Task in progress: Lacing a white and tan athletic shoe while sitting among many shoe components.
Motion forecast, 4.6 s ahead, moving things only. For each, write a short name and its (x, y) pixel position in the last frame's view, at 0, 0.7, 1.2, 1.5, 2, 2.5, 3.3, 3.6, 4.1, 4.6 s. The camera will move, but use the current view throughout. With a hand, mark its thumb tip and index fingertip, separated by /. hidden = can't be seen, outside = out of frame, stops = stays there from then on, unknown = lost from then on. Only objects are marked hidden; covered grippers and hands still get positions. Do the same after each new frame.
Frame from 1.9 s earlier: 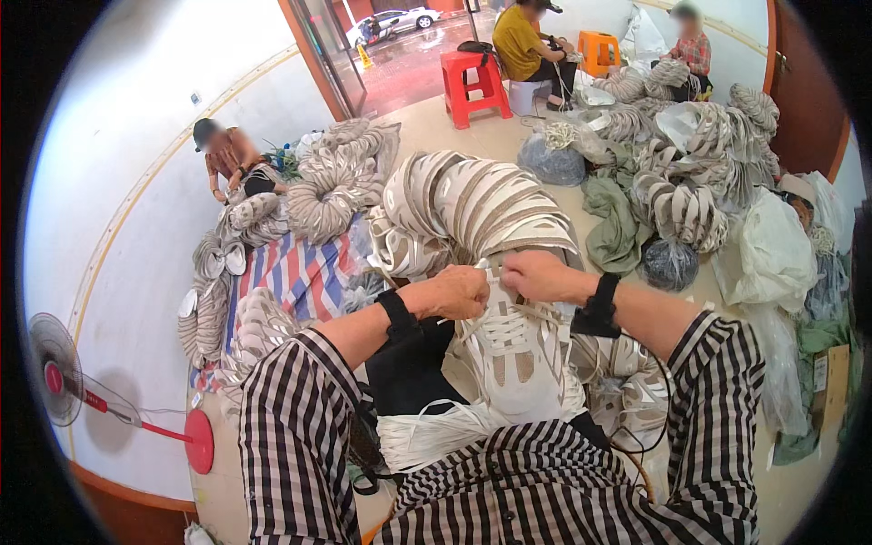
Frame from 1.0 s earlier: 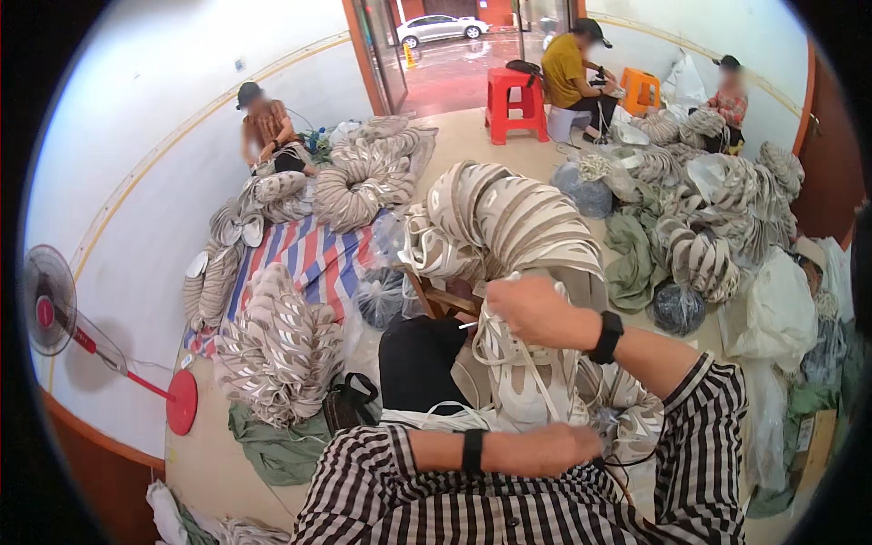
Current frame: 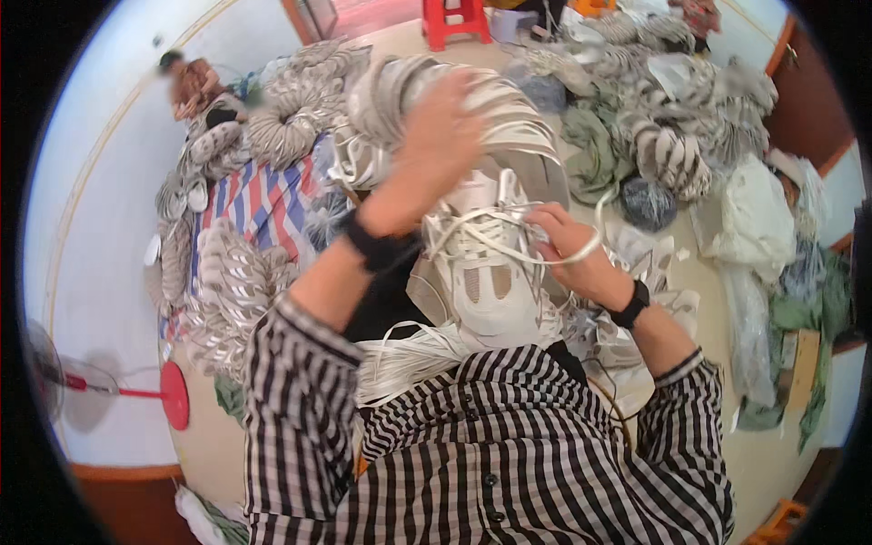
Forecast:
white shoelace: (486, 232) (488, 221) (474, 221) (468, 225) (470, 225) (469, 222) (473, 230) (482, 222) stops
left hand: (476, 114)/(476, 73) (463, 211)/(463, 205) (369, 224)/(369, 221) (344, 245)/(343, 245) (318, 250)/(319, 253) (310, 239)/(311, 237) (452, 236)/(442, 232) (443, 231)/(438, 229) (446, 226)/(453, 201) (453, 214)/(452, 202)
right hand: (544, 244)/(538, 219) (545, 161)/(530, 172) (526, 211)/(523, 217) (518, 211)/(516, 212) (511, 211)/(514, 213) (518, 213)/(521, 215) (488, 213)/(483, 200) (544, 189)/(532, 180) (636, 194)/(631, 189) (601, 212)/(598, 208)

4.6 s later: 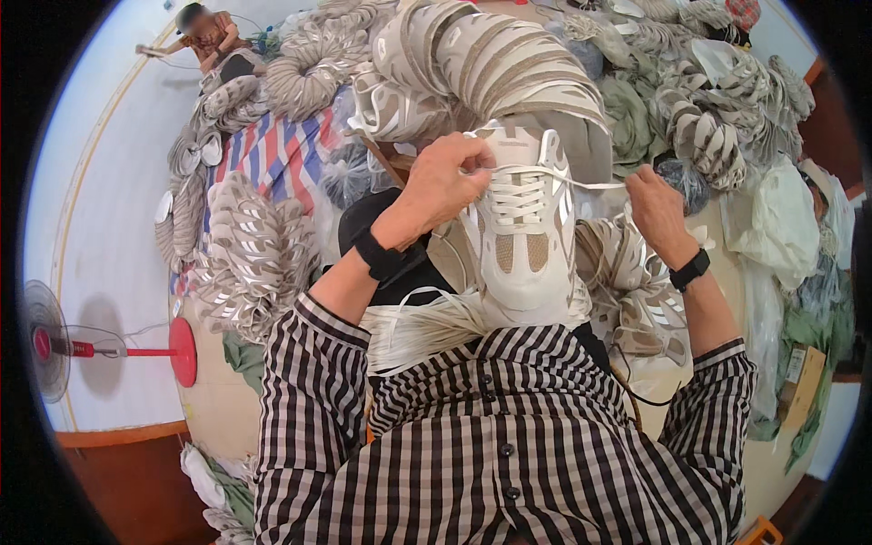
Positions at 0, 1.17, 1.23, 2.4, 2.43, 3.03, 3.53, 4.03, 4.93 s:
left hand: (482, 174)/(481, 161) (391, 189)/(391, 184) (377, 187)/(376, 186) (266, 239)/(265, 240) (269, 238)/(268, 240) (277, 232)/(279, 225) (419, 176)/(421, 172) (462, 170)/(465, 164) (467, 167)/(472, 158)
right hand: (638, 189)/(636, 184) (700, 195)/(698, 193) (713, 210)/(710, 206) (675, 193)/(670, 185) (656, 188)/(652, 178) (560, 164)/(555, 149) (547, 164)/(542, 146) (542, 163)/(545, 159) (553, 157)/(560, 161)

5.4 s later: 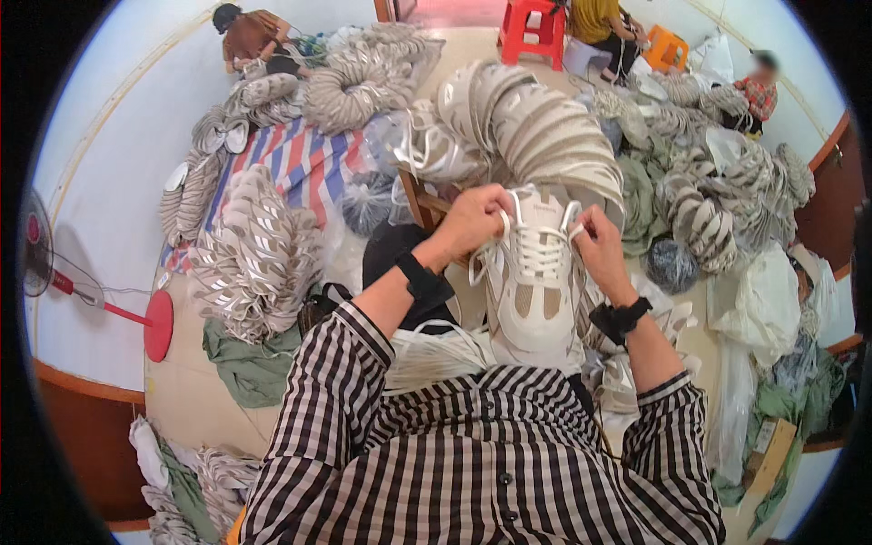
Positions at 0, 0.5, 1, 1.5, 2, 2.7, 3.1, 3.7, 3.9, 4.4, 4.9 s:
white and tan shoe upper: (538, 270) (537, 265) (538, 269) (538, 268) (539, 266) (539, 270) (540, 285) (545, 293) (551, 297) (559, 296) (546, 292)
white shoelace: (540, 248) (539, 247) (539, 251) (540, 249) (541, 244) (542, 250) (542, 261) (546, 264) (557, 269) (570, 268) (547, 266)
left hand: (510, 221)/(507, 218) (503, 221)/(500, 224) (504, 219)/(501, 222) (507, 219)/(503, 222) (507, 213)/(505, 215) (506, 218)/(505, 219) (508, 234)/(507, 217) (519, 225)/(535, 216) (530, 232)/(539, 226) (554, 233)/(556, 224) (521, 236)/(526, 227)
right hand: (575, 227)/(581, 228) (574, 227)/(582, 227) (578, 231)/(581, 227) (577, 231)/(580, 228) (574, 228)/(579, 227) (571, 234)/(577, 235) (576, 244)/(581, 246) (592, 248)/(596, 249) (603, 248)/(613, 252) (613, 239)/(616, 244) (599, 238)/(595, 237)

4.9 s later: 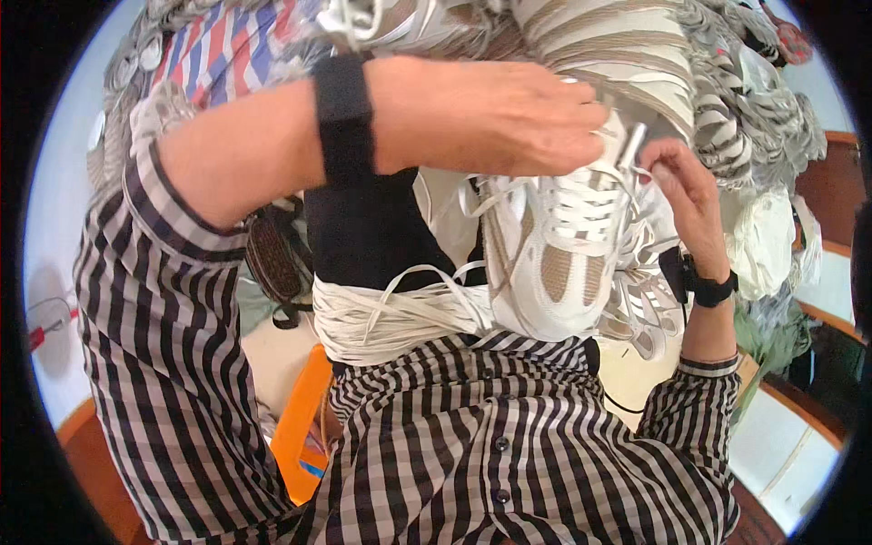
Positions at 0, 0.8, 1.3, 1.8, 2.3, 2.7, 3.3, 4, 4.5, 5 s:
white and tan shoe upper: (570, 232) (573, 223) (563, 221) (550, 213) (559, 218) (544, 194) (573, 234) (547, 195) (563, 210) (555, 207)
white shoelace: (579, 198) (584, 191) (569, 188) (553, 181) (562, 186) (549, 162) (633, 276) (591, 172) (596, 172) (581, 166)
left hand: (547, 151)/(559, 139) (524, 128)/(547, 132) (541, 133)/(539, 121) (526, 130)/(519, 122) (595, 130)/(584, 119) (618, 250)/(616, 238) (609, 333)/(615, 327) (718, 101)/(724, 76) (564, 137)/(562, 122) (506, 99)/(506, 93)
right hand: (654, 166)/(646, 161) (642, 183)/(641, 167) (610, 150)/(606, 149) (599, 117)/(597, 123) (601, 124)/(598, 125) (600, 117)/(601, 122) (227, 202)/(274, 79) (633, 183)/(635, 177) (694, 149)/(678, 146) (654, 171)/(636, 187)

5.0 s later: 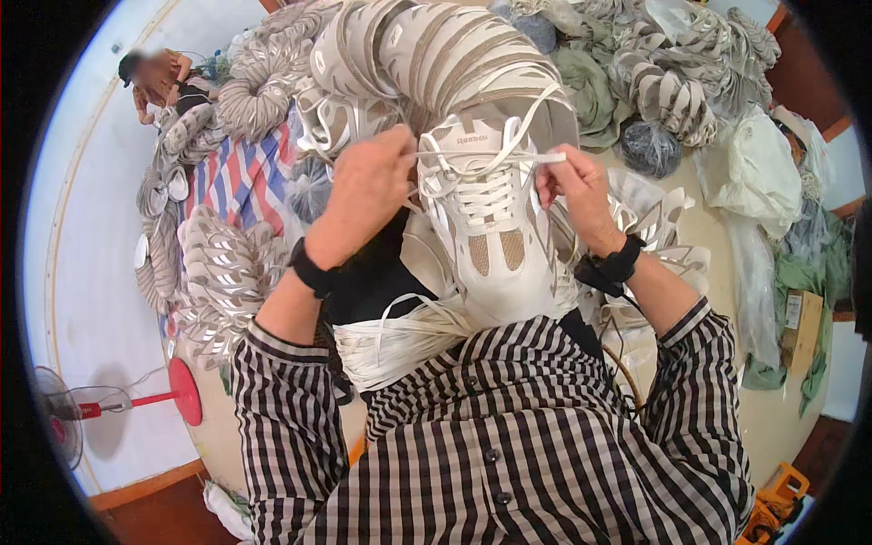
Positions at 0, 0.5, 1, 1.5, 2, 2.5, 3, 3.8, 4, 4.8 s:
left hand: (408, 157)/(406, 153) (364, 183)/(363, 187) (375, 179)/(374, 163) (453, 191)/(448, 175) (449, 179)/(443, 170) (433, 171)/(432, 169) (441, 173)/(444, 167) (424, 183)/(420, 165) (418, 175)/(414, 167) (297, 203)/(301, 199)
right hand: (553, 152)/(547, 173) (525, 165)/(530, 173) (534, 170)/(539, 172) (504, 163)/(504, 151) (507, 132)/(512, 143) (513, 129)/(522, 141) (580, 117)/(592, 133) (588, 138)/(587, 132) (612, 118)/(611, 112) (663, 170)/(663, 170)

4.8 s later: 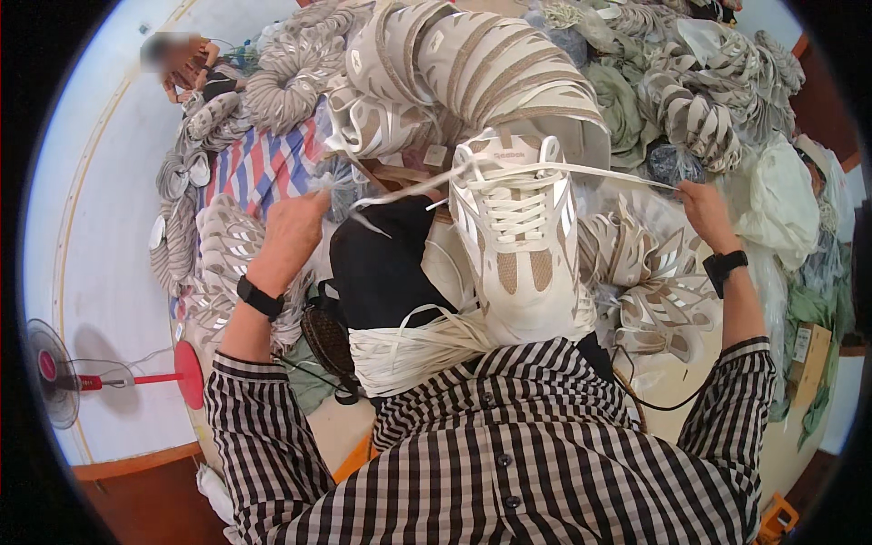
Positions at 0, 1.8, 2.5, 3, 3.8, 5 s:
left hand: (318, 208)/(322, 203) (306, 228)/(306, 218) (294, 244)/(292, 241) (342, 192)/(350, 181) (413, 187)/(419, 182) (448, 170)/(446, 185)
right hand: (683, 194)/(682, 194) (549, 155)/(556, 162) (539, 155)/(553, 160) (555, 158)/(564, 165) (570, 164)/(565, 157) (492, 148)/(492, 144)

